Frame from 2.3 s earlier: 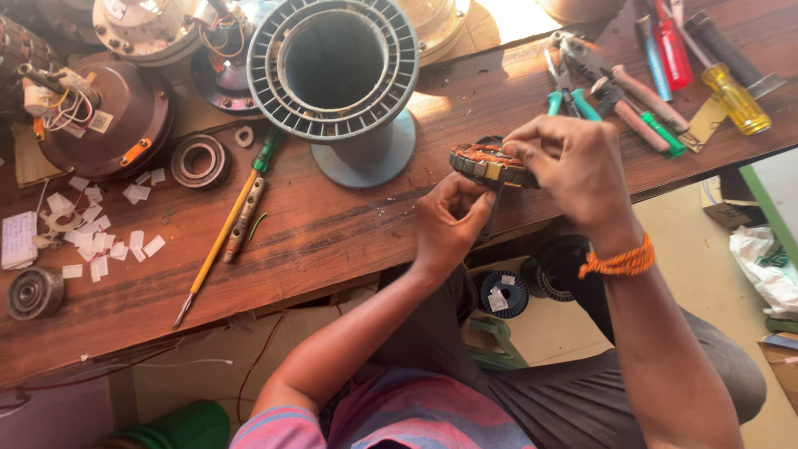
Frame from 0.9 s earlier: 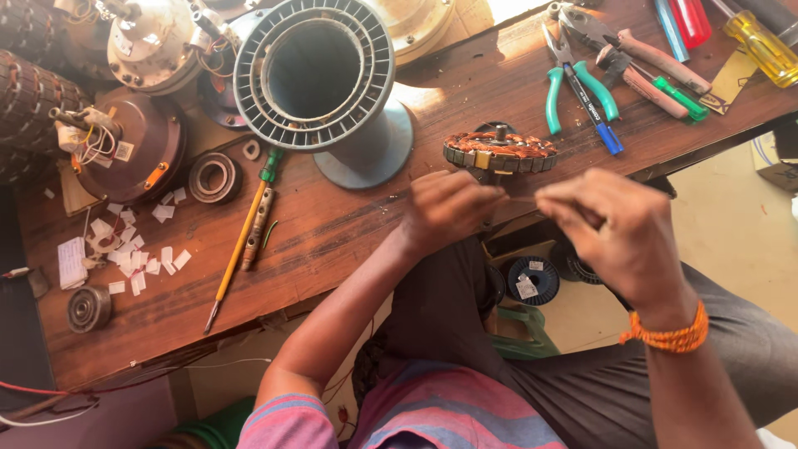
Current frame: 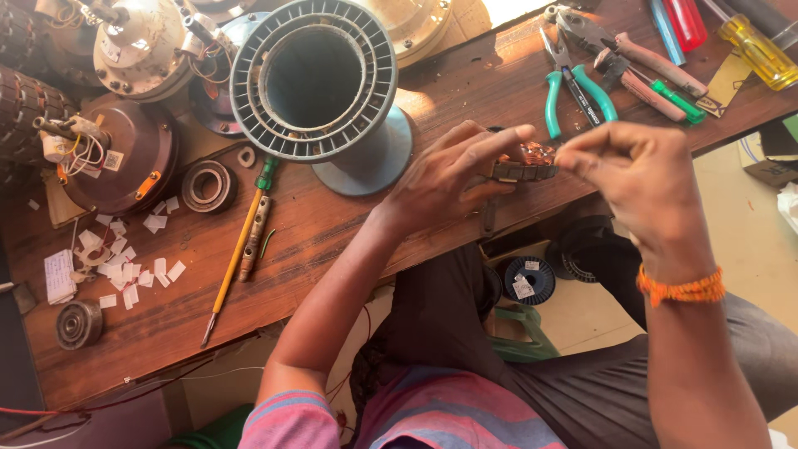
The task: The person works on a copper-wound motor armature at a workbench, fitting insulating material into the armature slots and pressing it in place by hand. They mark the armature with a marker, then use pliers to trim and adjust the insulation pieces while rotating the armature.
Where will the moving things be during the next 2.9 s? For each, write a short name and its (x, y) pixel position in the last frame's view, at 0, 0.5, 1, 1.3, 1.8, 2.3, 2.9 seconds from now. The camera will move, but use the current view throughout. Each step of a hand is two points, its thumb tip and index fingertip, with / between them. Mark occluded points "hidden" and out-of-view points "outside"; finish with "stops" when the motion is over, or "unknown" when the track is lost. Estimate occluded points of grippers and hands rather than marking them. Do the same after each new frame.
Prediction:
copper-wound motor armature: (514, 160) (519, 162) (501, 155) (492, 157) (514, 164) (517, 160) (490, 156)
left hand: (513, 196)/(529, 122) (503, 189)/(521, 144) (485, 211)/(494, 202) (494, 193)/(484, 191) (513, 200)/(519, 155) (515, 193)/(535, 182) (496, 180)/(493, 184)
right hand: (562, 160)/(563, 152) (508, 202)/(510, 195) (532, 238)/(532, 225) (518, 155)/(519, 147) (556, 144)/(559, 137) (519, 210)/(521, 209) (507, 136)/(507, 128)

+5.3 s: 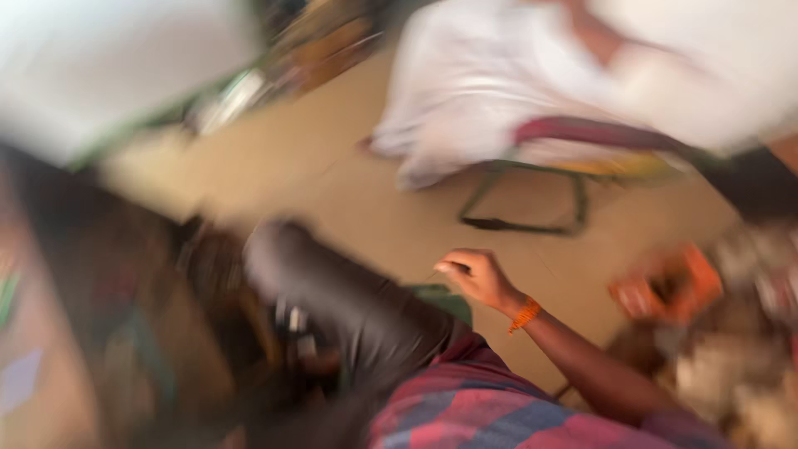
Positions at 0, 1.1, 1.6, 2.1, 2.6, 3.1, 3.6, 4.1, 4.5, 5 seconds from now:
left hand: (232, 425)/(235, 408) (294, 432)/(284, 417) outside outside outside outside outside outside outside outside
right hand: (440, 266)/(440, 266) (354, 261)/(352, 264) (268, 261)/(278, 268) outside outside outside outside (89, 448)/outside outside outside

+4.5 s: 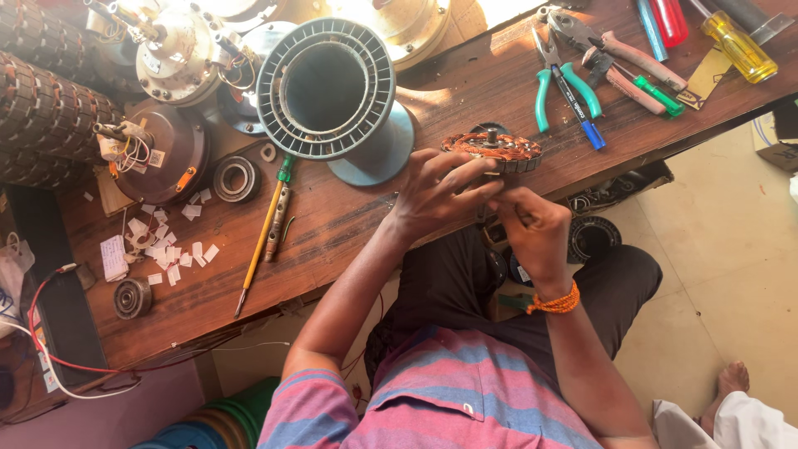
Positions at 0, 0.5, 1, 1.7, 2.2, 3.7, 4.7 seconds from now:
left hand: (485, 195)/(497, 184) (483, 184)/(479, 186) (489, 171)/(487, 177) (487, 197)/(495, 177) (482, 180)/(479, 185) (488, 193)/(509, 174) (501, 176)/(500, 178)
right hand: (497, 199)/(496, 198) (514, 163)/(514, 157) (536, 152)/(541, 148) (497, 210)/(498, 207) (511, 166)/(512, 158) (494, 195)/(495, 193) (520, 127)/(521, 123)

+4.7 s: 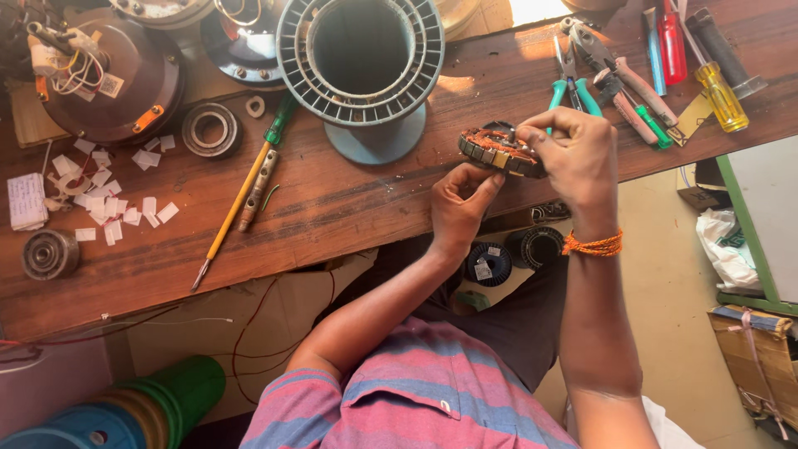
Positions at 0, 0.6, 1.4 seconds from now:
left hand: (499, 177)/(496, 178) (500, 185)/(536, 147) (500, 202)/(515, 194)
right hand: (528, 131)/(529, 128) (542, 188)/(547, 187) (517, 231)/(521, 226)

